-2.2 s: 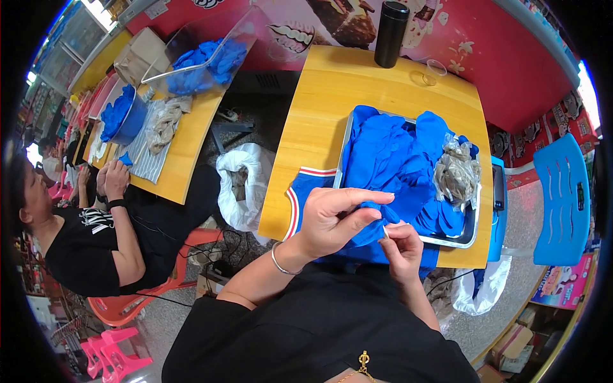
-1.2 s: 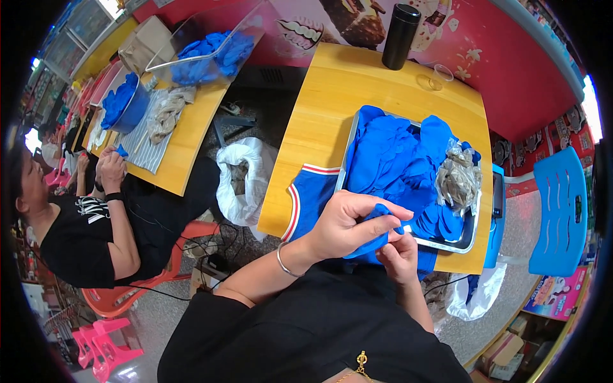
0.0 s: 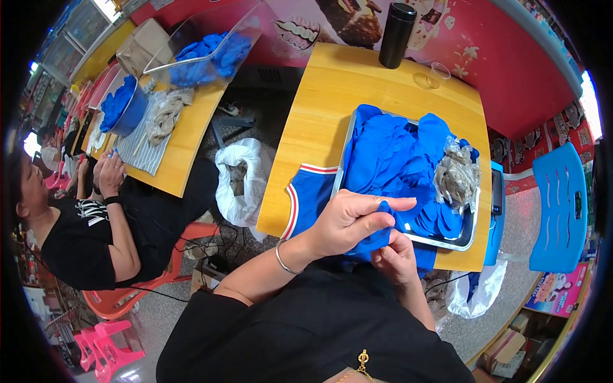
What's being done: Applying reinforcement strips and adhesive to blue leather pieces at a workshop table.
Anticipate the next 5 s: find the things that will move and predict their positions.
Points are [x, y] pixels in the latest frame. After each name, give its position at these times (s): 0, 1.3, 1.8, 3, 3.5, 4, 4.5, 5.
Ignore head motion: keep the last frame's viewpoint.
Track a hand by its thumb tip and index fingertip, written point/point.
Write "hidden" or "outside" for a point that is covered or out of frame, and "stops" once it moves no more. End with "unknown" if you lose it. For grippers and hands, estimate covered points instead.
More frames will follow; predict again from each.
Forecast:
blue leather piece: [375, 235] [376, 227] [374, 231] [369, 206] [378, 198] [371, 218] [383, 215] [391, 221]
thin wooden stick: hidden hidden hidden [384, 228] [393, 227] [390, 239] [386, 252] [382, 264]
left hand: [394, 215]/[411, 200] [385, 211]/[399, 196] [387, 210]/[397, 198] [374, 182]/[382, 171] [380, 188]/[378, 154] [381, 199]/[378, 193] [382, 202]/[386, 189] [383, 209]/[403, 193]
right hand: [385, 249]/[381, 243] [379, 236]/[385, 230] [386, 234]/[381, 228] [385, 231]/[381, 224] [390, 228]/[390, 222] [384, 236]/[380, 230] [391, 232]/[384, 226] [390, 236]/[372, 234]

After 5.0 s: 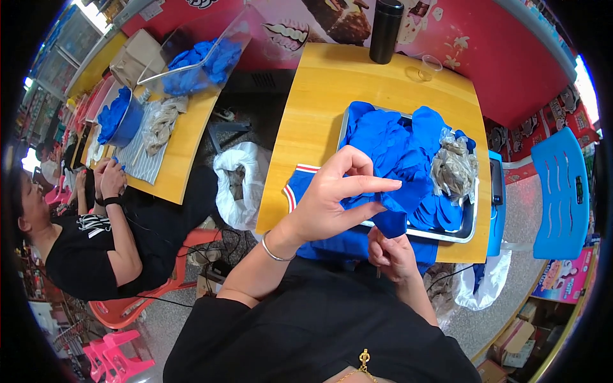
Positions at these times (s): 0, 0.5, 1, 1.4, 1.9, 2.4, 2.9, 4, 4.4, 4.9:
blue leather piece: [387, 216] [380, 218] [364, 234] [367, 301] [372, 311] [393, 175] [396, 184] stops
thin wooden stick: [378, 260] [376, 261] [405, 269] [414, 289] [416, 283] [430, 220] [448, 217] stops
clear plastic bag of beige strips: [453, 169] [453, 169] [453, 169] [453, 169] [453, 169] [453, 169] [454, 168] [393, 221] [382, 244] [408, 244]
left hand: [379, 205]/[397, 188] [384, 205]/[386, 194] [378, 215]/[367, 209] [382, 284]/[376, 279] [373, 290]/[364, 286] [368, 170]/[369, 162] [384, 184]/[370, 141] [396, 219]/[398, 200] [398, 240]/[408, 223] [391, 226]/[399, 213]
right hand: [389, 233]/[370, 231] [380, 233]/[365, 235] [404, 282]/[405, 277] [385, 281]/[391, 271] [402, 275]/[402, 272] [444, 209]/[449, 202] [476, 158]/[474, 155] [420, 207]/[420, 198] [387, 260]/[390, 212] [408, 247]/[402, 244]

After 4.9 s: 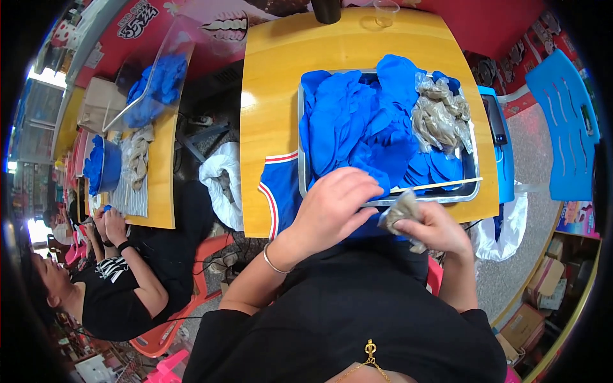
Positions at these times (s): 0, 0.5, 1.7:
blue leather piece: [369, 172] [380, 171] [345, 203]
clear plastic bag of beige strips: [404, 216] [437, 195] [382, 206]
left hand: [374, 206]/[379, 190] [369, 190]/[372, 185] [352, 202]/[355, 202]
right hand: [401, 224]/[396, 219] [432, 197]/[425, 191] [370, 212]/[365, 196]

